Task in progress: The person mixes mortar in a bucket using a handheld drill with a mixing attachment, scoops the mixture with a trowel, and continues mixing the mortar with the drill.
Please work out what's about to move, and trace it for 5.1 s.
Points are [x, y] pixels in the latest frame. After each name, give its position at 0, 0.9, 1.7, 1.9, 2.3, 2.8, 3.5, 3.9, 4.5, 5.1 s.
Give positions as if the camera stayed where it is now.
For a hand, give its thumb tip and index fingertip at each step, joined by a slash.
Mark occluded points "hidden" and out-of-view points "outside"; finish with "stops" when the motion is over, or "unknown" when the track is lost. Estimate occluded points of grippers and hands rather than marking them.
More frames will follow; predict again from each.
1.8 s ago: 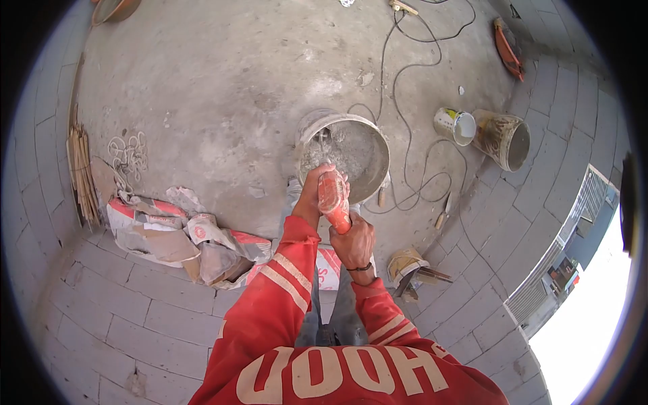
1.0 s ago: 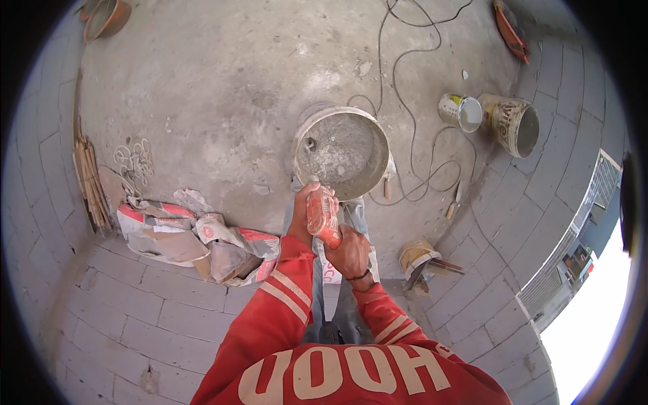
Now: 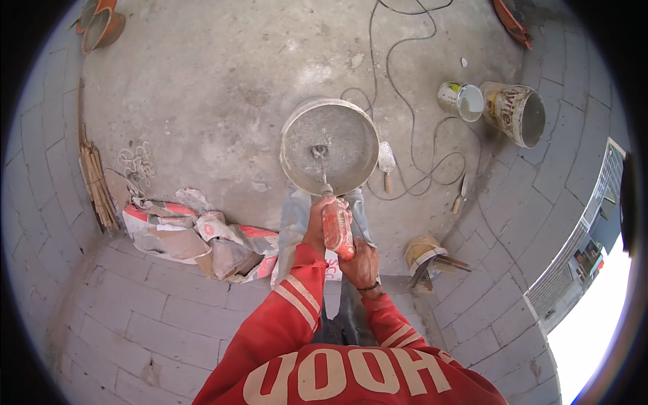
red drill with mixing paddle: [336, 223] [346, 229] [317, 226] [314, 216] [329, 191] [358, 194] [364, 203] [356, 201] [339, 196] [338, 192]
left hand: [331, 195]/[340, 201] [343, 202]/[352, 209] [309, 200]/[320, 205] [306, 189]/[316, 192] [324, 163]/[332, 167] [358, 163]/[361, 169] [366, 173]/[368, 180] [356, 171]/[362, 180] [338, 168]/[346, 173] [335, 162]/[343, 167]
right hand: [341, 250]/[350, 244] [352, 256]/[360, 251] [327, 252]/[336, 246] [325, 241]/[333, 236] [336, 218]/[345, 212] [361, 219]/[368, 216] [366, 229]/[374, 227] [358, 229]/[367, 225] [344, 223]/[354, 222] [343, 219]/[354, 217]

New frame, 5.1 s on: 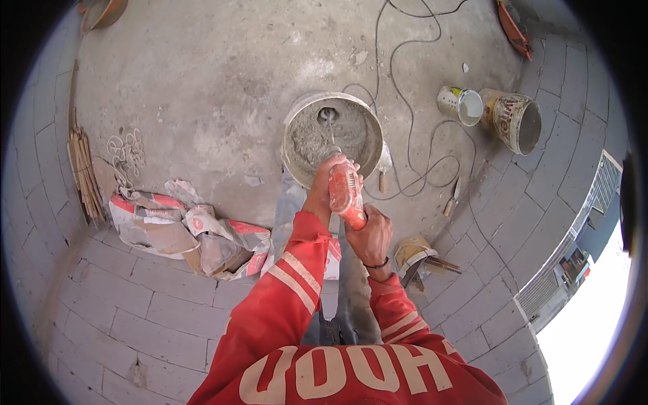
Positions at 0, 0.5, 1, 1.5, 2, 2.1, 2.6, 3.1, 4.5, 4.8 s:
red drill with mixing paddle: [344, 187] [336, 177] [315, 170] [303, 185] [306, 206] [307, 208] [318, 219] [323, 193] [350, 217] [339, 204]
left hand: [342, 156]/[350, 162] [330, 144]/[342, 152] [308, 138]/[323, 146] [293, 153]/[315, 162] [291, 177]/[316, 182] [291, 179]/[315, 183] [305, 192]/[320, 194] [310, 164]/[322, 167] [344, 191]/[350, 196] [329, 176]/[335, 183]
right hand: [350, 215]/[360, 214] [344, 207]/[355, 204] [325, 199]/[337, 196] [314, 216]/[326, 209] [323, 236]/[330, 227] [326, 236]/[332, 227] [341, 242]/[344, 232] [340, 219]/[349, 214] [357, 244]/[364, 241] [351, 232]/[357, 225]

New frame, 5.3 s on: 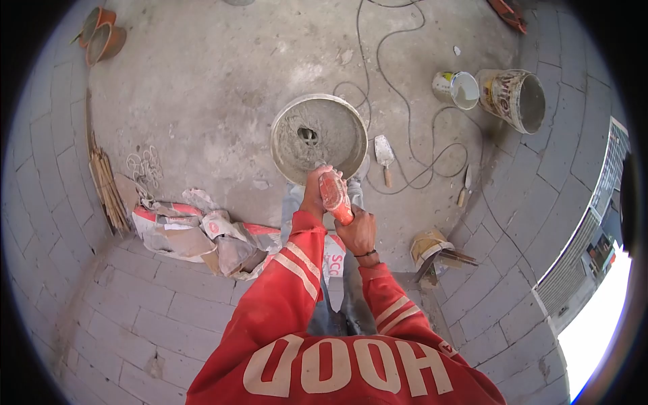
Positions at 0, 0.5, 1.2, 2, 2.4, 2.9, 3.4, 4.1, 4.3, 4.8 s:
red drill with mixing paddle: [333, 192] [321, 201] [339, 197] [330, 194] [337, 199] [334, 193] [324, 193] [322, 189] [308, 195] [322, 208]
left hand: [329, 165]/[332, 169] [307, 181]/[329, 182] [326, 169]/[338, 177] [322, 167]/[329, 172] [335, 174]/[335, 177] [331, 165]/[332, 168] [323, 164]/[325, 169] [320, 163]/[325, 168] [303, 167]/[310, 173] [316, 183]/[322, 188]
right hand: [339, 217]/[345, 213] [328, 228]/[342, 221] [330, 221]/[340, 211] [337, 217]/[344, 213] [339, 225]/[347, 224] [332, 218]/[339, 214] [328, 217]/[335, 214] [324, 216]/[332, 214] [314, 219]/[323, 216] [327, 232]/[335, 228]

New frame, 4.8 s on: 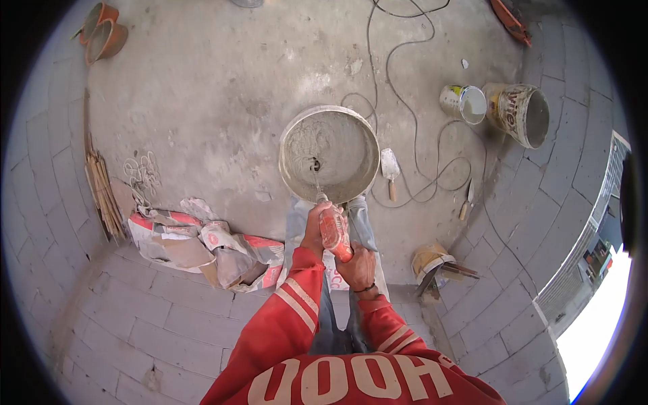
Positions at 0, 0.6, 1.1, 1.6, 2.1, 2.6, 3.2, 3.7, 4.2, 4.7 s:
red drill with mixing paddle: [333, 228] [367, 203] [363, 218] [319, 215] [343, 162] [363, 191] [351, 196] [311, 203] [325, 235] [342, 242]
left hand: [327, 202]/[333, 206] [366, 174]/[370, 183] [363, 191]/[363, 197] [311, 188]/[322, 195] [327, 138]/[338, 143] [355, 162]/[364, 169] [345, 167]/[355, 173] [300, 174]/[313, 177] [316, 212]/[327, 212] [333, 217]/[349, 221]
right hand: [338, 253]/[346, 249] [370, 232]/[376, 227] [361, 244]/[367, 240] [330, 239]/[336, 233] [363, 185]/[369, 177] [374, 213]/[382, 208] [359, 222]/[367, 213] [321, 227]/[329, 220] [335, 261]/[341, 253] [349, 265]/[358, 258]

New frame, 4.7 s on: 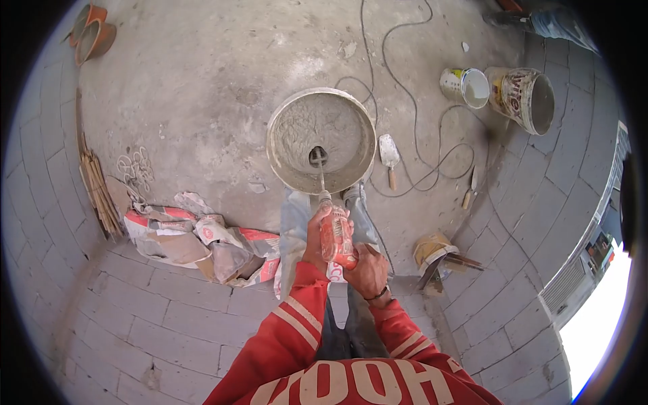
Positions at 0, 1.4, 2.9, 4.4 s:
red drill with mixing paddle: [336, 235] [323, 196] [312, 199] [353, 210]
left hand: [326, 207]/[344, 211] [319, 160]/[329, 164] [303, 163]/[315, 167] [350, 180]/[357, 183]
right hand: [343, 259]/[354, 252] [332, 226]/[341, 218] [324, 226]/[335, 219] [360, 236]/[369, 229]

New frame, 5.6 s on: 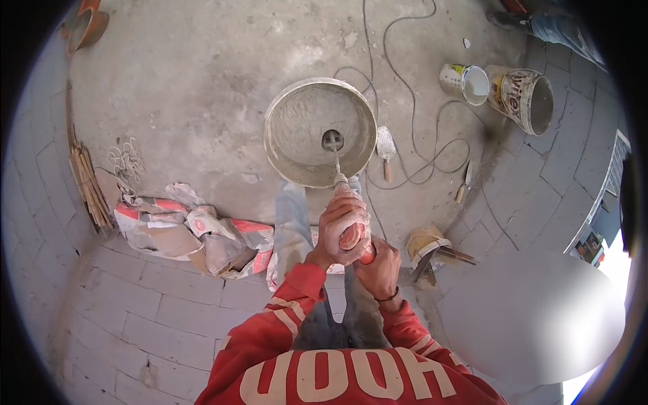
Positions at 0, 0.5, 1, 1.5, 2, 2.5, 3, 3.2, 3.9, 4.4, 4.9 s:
red drill with mixing paddle: [347, 216] [336, 212] [334, 191] [378, 185] [383, 196] [331, 210] [374, 180] [341, 190] [380, 182] [386, 197] [356, 203]
left hand: [367, 238]/[365, 221] [357, 227]/[352, 218] [360, 204]/[355, 200] [406, 212]/[397, 203] [406, 228]/[397, 213] [354, 230]/[347, 221] [401, 198]/[390, 191] [367, 205]/[358, 201] [410, 202]/[397, 195] [407, 216]/[400, 211] [378, 216]/[371, 212]
right hand: [358, 253]/[366, 246] [347, 247]/[358, 241] [341, 226]/[351, 224] [372, 218]/[375, 216] [371, 230]/[376, 229] [335, 246]/[343, 241] [370, 219]/[380, 215] [342, 227]/[352, 223] [374, 218]/[382, 217] [376, 231]/[383, 230] [354, 239]/[364, 236]

